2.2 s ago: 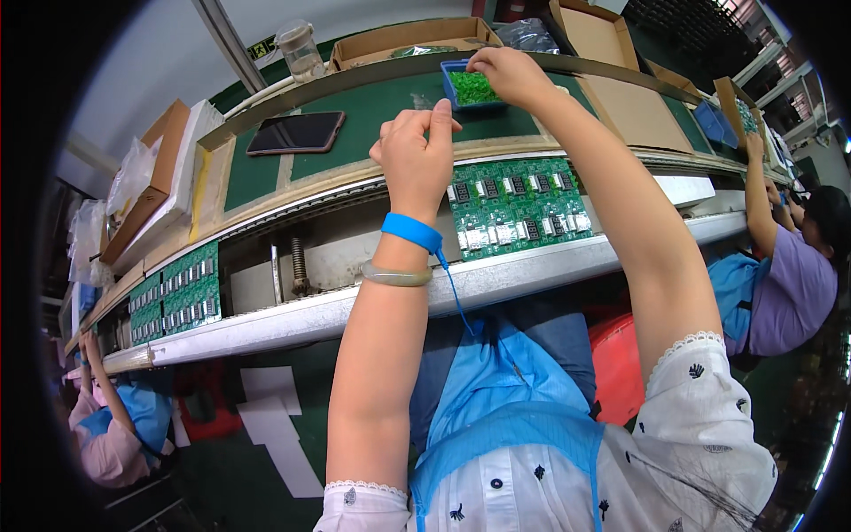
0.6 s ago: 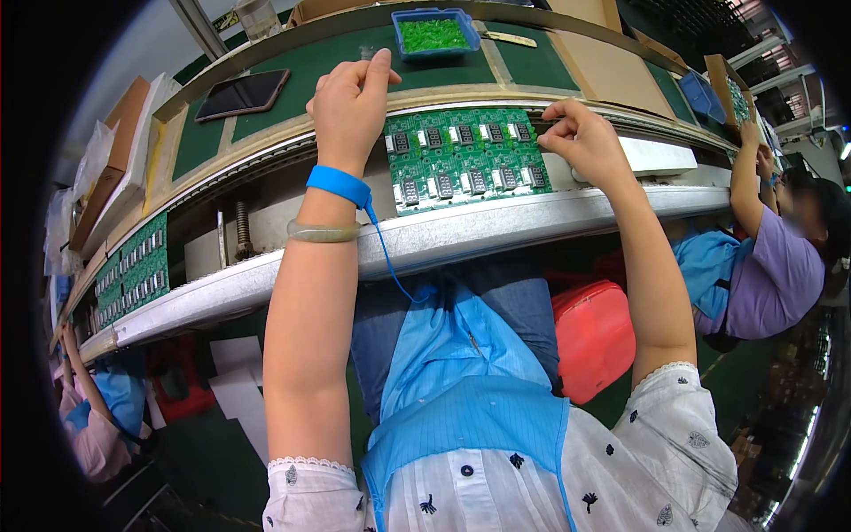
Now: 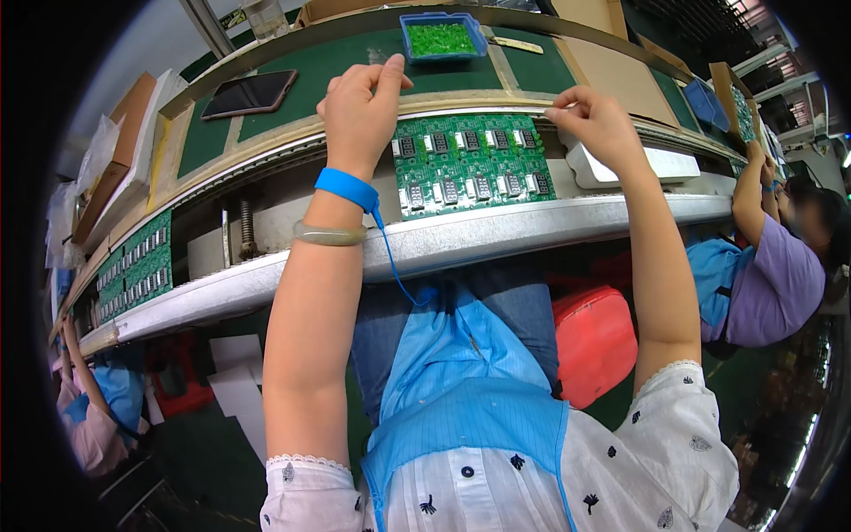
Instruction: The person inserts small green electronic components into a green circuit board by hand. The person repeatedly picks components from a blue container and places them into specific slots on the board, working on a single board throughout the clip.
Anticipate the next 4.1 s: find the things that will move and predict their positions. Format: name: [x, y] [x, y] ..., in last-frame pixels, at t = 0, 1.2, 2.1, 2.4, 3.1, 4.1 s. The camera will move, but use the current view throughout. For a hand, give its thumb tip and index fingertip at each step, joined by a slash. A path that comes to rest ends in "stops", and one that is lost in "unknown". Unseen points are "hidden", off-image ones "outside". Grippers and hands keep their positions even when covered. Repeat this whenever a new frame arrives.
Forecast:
small green LED component: hidden hidden [483, 101] [473, 121] [481, 131] [468, 182]
small green LED component: hidden hidden [422, 81] [414, 112] [421, 117] [424, 129]
left hand: [404, 63]/[405, 86] [426, 35]/[430, 34] [413, 83]/[419, 80] [407, 116]/[413, 109] [412, 125]/[418, 113] [420, 135]/[426, 116]
right hand: [549, 115]/[556, 108] [454, 28]/[452, 23] [491, 106]/[478, 90] [484, 128]/[472, 110] [488, 132]/[477, 121] [480, 183]/[480, 175]

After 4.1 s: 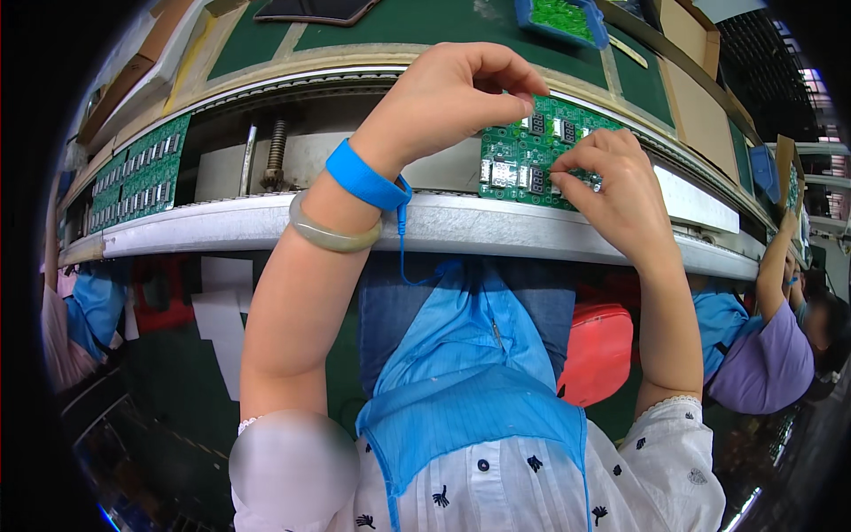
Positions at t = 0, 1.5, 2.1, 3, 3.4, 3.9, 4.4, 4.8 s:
left hand: [531, 108]/[538, 90] [526, 108]/[539, 92] [527, 108]/[542, 92] [523, 138]/[532, 119] [506, 159]/[522, 137] [502, 165]/[524, 148] [499, 167]/[523, 148] [519, 148]/[531, 126]
right hand: [565, 179]/[566, 170] [565, 177]/[568, 173] [564, 177]/[569, 172] [650, 155]/[655, 154] [651, 155]/[655, 152] [649, 155]/[652, 152] stops

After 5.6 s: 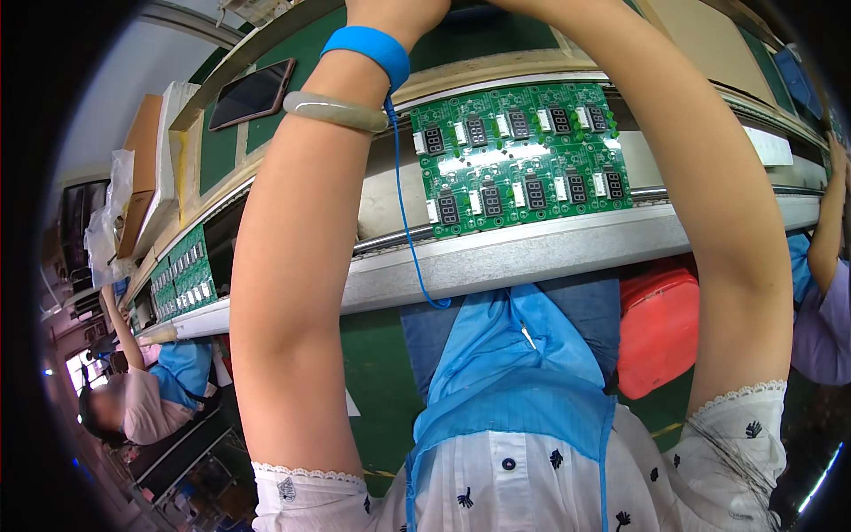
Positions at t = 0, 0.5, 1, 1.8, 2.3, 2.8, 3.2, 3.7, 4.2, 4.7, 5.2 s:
small green LED component: hidden hidden [610, 61] [621, 138] [596, 170] [592, 176] [591, 176] hidden hidden hidden hidden
small green LED component: hidden hidden [537, 73] [549, 120] [555, 127] [559, 129] [559, 129] [558, 139] hidden hidden hidden
left hand: outside outside [530, 84]/[530, 65] [541, 131]/[548, 113] [543, 137]/[549, 120] [545, 138]/[551, 121] [547, 135]/[551, 118] [546, 143]/[549, 126] [543, 171]/[551, 150] [542, 184]/[556, 159] [541, 181]/[558, 155]
right hand: outside outside [620, 63]/[599, 47] [627, 146]/[621, 132] [614, 174]/[609, 161] [605, 178]/[604, 170] [605, 178]/[603, 171] [637, 137]/[634, 122] [650, 125]/[645, 113] stops

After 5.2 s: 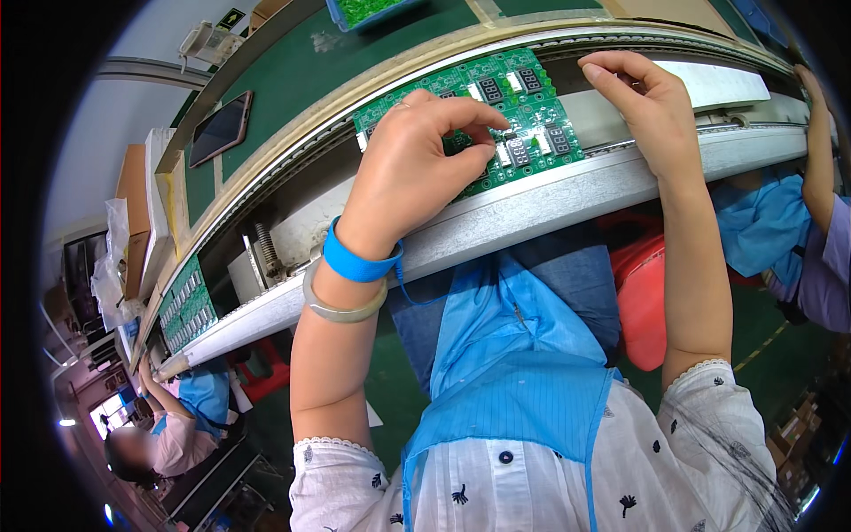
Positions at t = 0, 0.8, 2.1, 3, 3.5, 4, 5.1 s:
small green LED component: hidden hidden hidden hidden [583, 99] [579, 112] [575, 126]
left hand: [484, 152]/[496, 124] [286, 101]/[296, 97] [323, 88]/[328, 105] [306, 115]/[314, 114] [297, 115]/[309, 132] stops
right hand: [589, 72]/[584, 62] [557, 41]/[554, 34] outside [583, 70]/[572, 57] [593, 99]/[583, 86] [591, 117]/[584, 107] [585, 126]/[590, 122]

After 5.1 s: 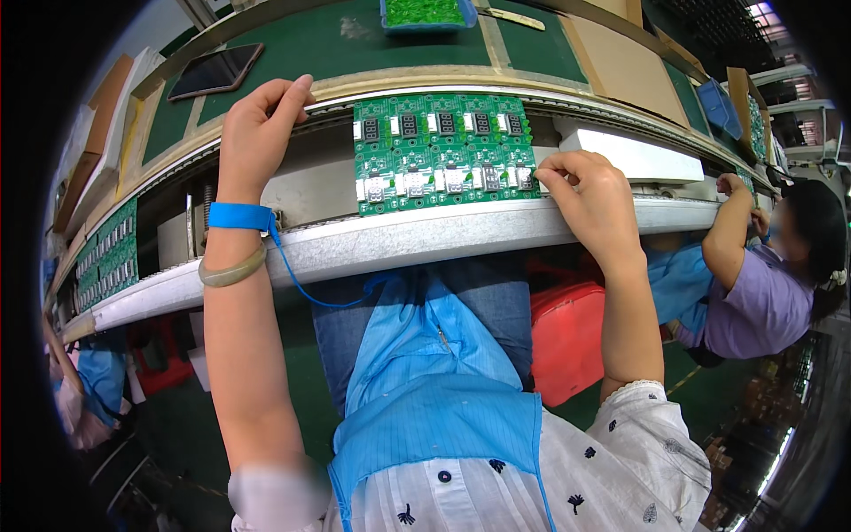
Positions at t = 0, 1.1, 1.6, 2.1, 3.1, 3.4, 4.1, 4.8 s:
green circuit board panel: [445, 150] [454, 143] [580, 147] [681, 169] [678, 151] [678, 151] [678, 151] hidden
green circuit board panel: [117, 249] [117, 249] [117, 249] [117, 249] [117, 249] [116, 260] [210, 199] [428, 156]
left hand: [306, 81]/[304, 101] [298, 84]/[298, 105] [303, 83]/[302, 105] [308, 86]/[303, 110] [296, 88]/[288, 99] [145, 167]/[132, 187] [244, 188]/[220, 165] [423, 9]/[429, 7]
right hand: [545, 173]/[550, 171] [302, 223]/[348, 200] [438, 159]/[473, 165] [592, 145]/[603, 162] [609, 142]/[614, 157] [608, 139]/[613, 156] [606, 144]/[610, 157] [558, 47]/[556, 42]

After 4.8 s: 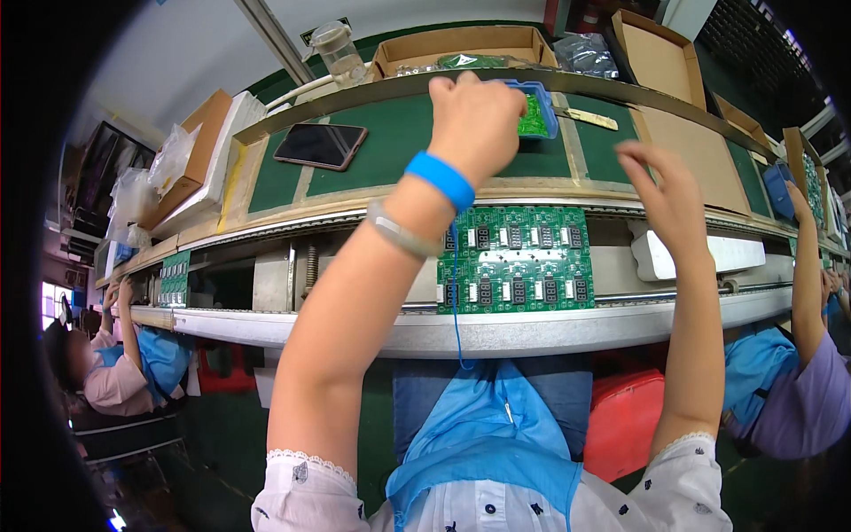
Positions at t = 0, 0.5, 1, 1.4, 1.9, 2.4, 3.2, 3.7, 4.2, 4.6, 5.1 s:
small green LED component: hidden hidden [518, 114] [513, 185] [507, 204] [494, 220] [487, 229] [488, 227] [483, 226] [484, 222] hidden
small green LED component: hidden hidden hidden [457, 180] [460, 187] [465, 195] [467, 199] [468, 201] [466, 200] [466, 203] [467, 227]
left hand: [510, 117]/[516, 113] [502, 89]/[492, 92] [480, 104]/[483, 101] [451, 185]/[458, 174] [451, 191]/[460, 182] [458, 200]/[460, 187] [459, 203]/[461, 193] [461, 207]/[461, 196] [459, 204]/[459, 195] [460, 206]/[460, 198] [457, 229]/[455, 219]
right hand: [627, 160]/[626, 152] [535, 101]/[541, 95] [526, 119]/[521, 107] [520, 186]/[510, 176] [517, 211]/[509, 199] [514, 228]/[500, 217] [512, 231]/[498, 224] [513, 231]/[499, 222] [511, 231]/[497, 222] [511, 229]/[498, 218] [516, 210]/[508, 201]

